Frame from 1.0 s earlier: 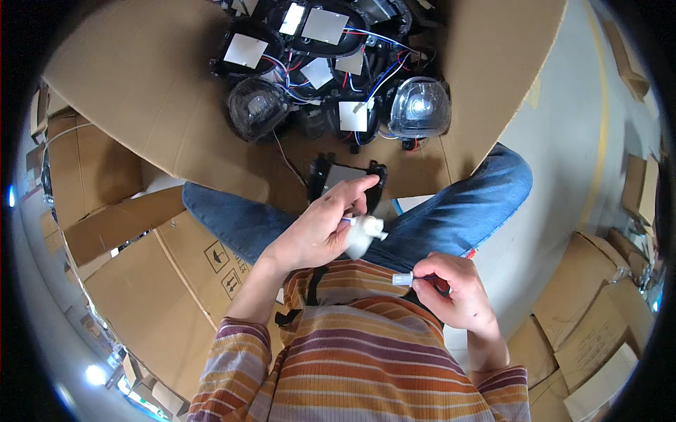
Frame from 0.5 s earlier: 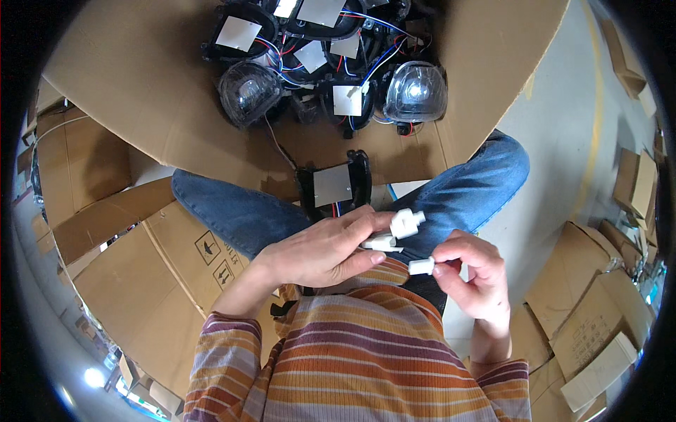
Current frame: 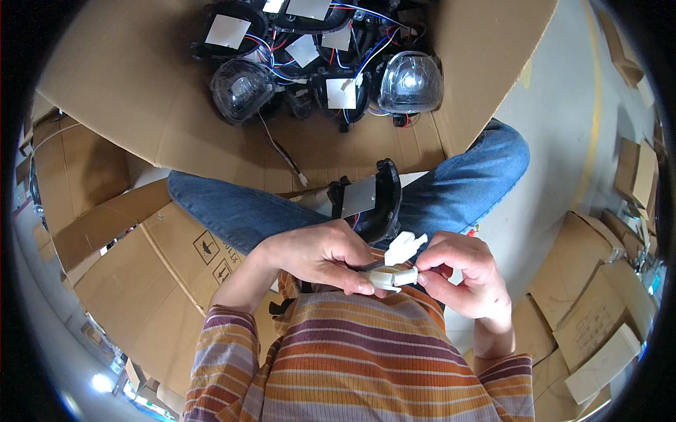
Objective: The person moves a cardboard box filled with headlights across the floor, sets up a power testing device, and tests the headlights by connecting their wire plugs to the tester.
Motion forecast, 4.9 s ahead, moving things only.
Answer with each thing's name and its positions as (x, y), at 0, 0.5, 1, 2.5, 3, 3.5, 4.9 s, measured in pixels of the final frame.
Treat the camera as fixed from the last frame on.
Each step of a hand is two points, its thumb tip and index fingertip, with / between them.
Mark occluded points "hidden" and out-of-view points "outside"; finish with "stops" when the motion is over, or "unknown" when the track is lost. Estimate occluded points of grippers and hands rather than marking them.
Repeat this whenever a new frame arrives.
black headlight with wires and white plugs: (367, 200) (339, 188) (366, 173) (326, 169) hidden hidden hidden
white tester plug: (406, 276) (405, 264) (448, 245) (430, 248) (423, 234) (420, 227) (400, 247)
large cardboard box of headlights: (312, 76) (312, 76) (312, 76) (312, 76) (312, 76) (312, 76) outside
left hand: (368, 294)/(382, 287) (387, 261)/(375, 283) (391, 229)/(401, 232) (311, 244)/(316, 232) unknown
right hand: (421, 275)/(423, 271) (423, 264)/(426, 263) (458, 249)/(458, 245) (440, 253)/(436, 258) (431, 240)/(429, 249) (432, 232)/(426, 239) (409, 256)/(406, 260)

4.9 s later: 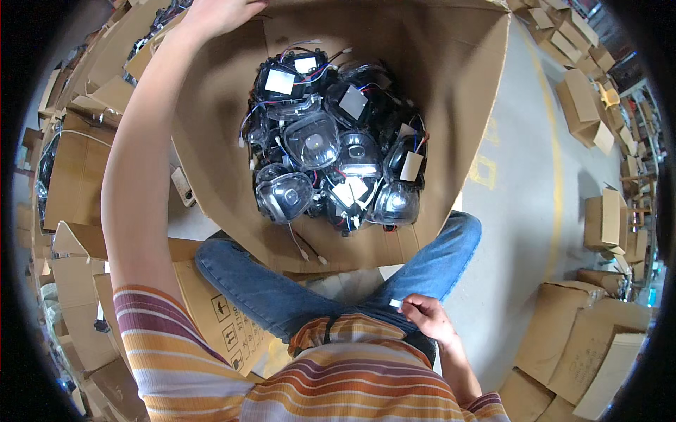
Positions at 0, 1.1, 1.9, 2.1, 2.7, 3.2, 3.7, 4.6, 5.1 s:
white tester plug: (396, 304) (401, 305) (388, 312) (391, 312) (390, 305) (390, 290) (400, 279) (384, 270) hidden
large cardboard box of headlights: (340, 137) (327, 131) stops
black headlight with wires and white plugs: hidden (299, 142) (276, 190) (323, 248) (326, 239) (318, 253) (302, 270) (307, 269) (300, 278)
left hand: (257, 5)/outside (272, 131)/(274, 129) (279, 184)/(291, 197) (318, 219)/(319, 211) (348, 277)/(365, 242) (356, 285)/(360, 248) (361, 282)/(364, 257) (365, 264)/(361, 235) (355, 250)/(344, 227)
right hand: (403, 309)/(401, 314) (409, 309)/(407, 308) (396, 313)/(396, 308) (399, 313)/(399, 307) (402, 304)/(401, 298) (402, 293)/(401, 289) (408, 279)/(407, 276) (395, 272)/(394, 275) (391, 257)/(394, 260)

